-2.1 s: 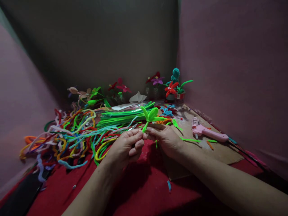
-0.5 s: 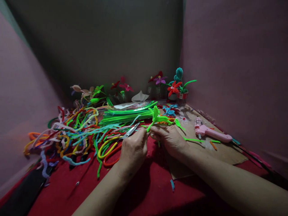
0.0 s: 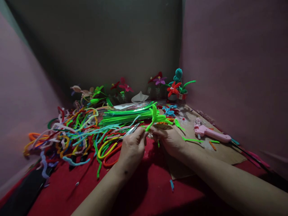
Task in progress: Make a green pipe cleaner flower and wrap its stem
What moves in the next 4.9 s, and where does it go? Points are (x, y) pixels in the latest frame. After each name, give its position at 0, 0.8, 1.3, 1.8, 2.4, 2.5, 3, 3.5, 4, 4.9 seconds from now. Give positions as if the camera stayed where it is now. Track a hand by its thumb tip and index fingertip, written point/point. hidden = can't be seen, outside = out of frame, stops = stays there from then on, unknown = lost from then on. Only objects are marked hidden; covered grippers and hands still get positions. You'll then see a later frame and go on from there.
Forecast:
left hand: (147, 133)/(146, 141) (150, 131)/(150, 136) (149, 132)/(151, 137) (152, 132)/(150, 141) (149, 131)/(149, 137) (149, 131)/(149, 137) (148, 132)/(150, 137) (151, 134)/(151, 141) stops
right hand: (152, 127)/(151, 134) (151, 129)/(147, 126) (151, 129)/(147, 127) (153, 128)/(153, 131) (151, 130)/(151, 134) (150, 130)/(151, 134) (151, 130)/(147, 128) (151, 128)/(153, 129) (152, 129)/(151, 133) (153, 128)/(154, 131)

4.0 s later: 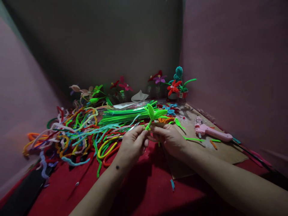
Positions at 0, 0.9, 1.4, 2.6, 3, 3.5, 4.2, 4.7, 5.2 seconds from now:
left hand: (150, 131)/(149, 139) (152, 134)/(151, 139) (147, 135)/(149, 139) (147, 131)/(149, 134) (147, 131)/(150, 133) (148, 131)/(150, 135) (146, 135)/(148, 130) (147, 137)/(145, 143) (149, 141)/(149, 143)
right hand: (151, 128)/(151, 132) (152, 127)/(154, 130) (152, 127)/(151, 131) (151, 130)/(147, 128) (152, 129)/(151, 131) (152, 127)/(153, 131) (154, 125)/(157, 128) (154, 125)/(159, 130) (153, 126)/(158, 130)

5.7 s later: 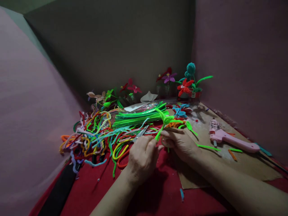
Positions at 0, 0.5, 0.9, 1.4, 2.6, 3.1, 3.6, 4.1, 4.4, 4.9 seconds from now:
green pipe cleaner flower: (165, 121) (166, 123) (165, 124) (162, 125) (162, 125) (163, 127) (161, 125) (162, 126) (162, 127) (160, 125)
left hand: (159, 148)/(159, 144) (159, 142)/(157, 132) (153, 141)/(159, 137) (153, 143)/(157, 143) (156, 141)/(158, 147) (155, 145)/(157, 144) (155, 142)/(156, 145) (155, 140)/(155, 145) (155, 140)/(156, 146) (154, 143)/(155, 148)
right hand: (162, 133)/(168, 137) (161, 133)/(162, 134) (161, 135)/(163, 140) (158, 138)/(160, 143) (160, 136)/(159, 142) (158, 136)/(163, 144) (158, 137)/(158, 143) (157, 139)/(159, 145) (157, 139)/(159, 144) (158, 139)/(161, 146)

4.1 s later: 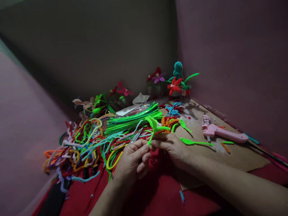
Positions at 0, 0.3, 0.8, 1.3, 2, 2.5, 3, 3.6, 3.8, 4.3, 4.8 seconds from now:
right hand: (151, 143)/(154, 148) (151, 142)/(154, 148) (152, 142)/(156, 149) (151, 143)/(148, 143) (151, 144)/(153, 151) (152, 142)/(151, 144) (152, 141)/(150, 145) (152, 143)/(150, 141) (151, 144)/(150, 143) (150, 145)/(149, 145) (152, 144)/(154, 149)

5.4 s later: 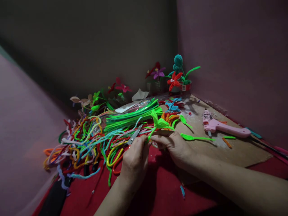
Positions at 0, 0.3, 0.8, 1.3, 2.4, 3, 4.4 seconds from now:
left hand: (149, 145)/(152, 140) (148, 144)/(150, 142) (147, 143)/(149, 143) (147, 142)/(148, 143) (147, 142)/(145, 149) (149, 144)/(150, 142) (150, 143)/(151, 150)
right hand: (153, 137)/(158, 141) (151, 139)/(156, 143) (152, 139)/(151, 145) (151, 140)/(151, 144) (150, 141)/(147, 143) (152, 136)/(155, 142) (151, 138)/(154, 144)

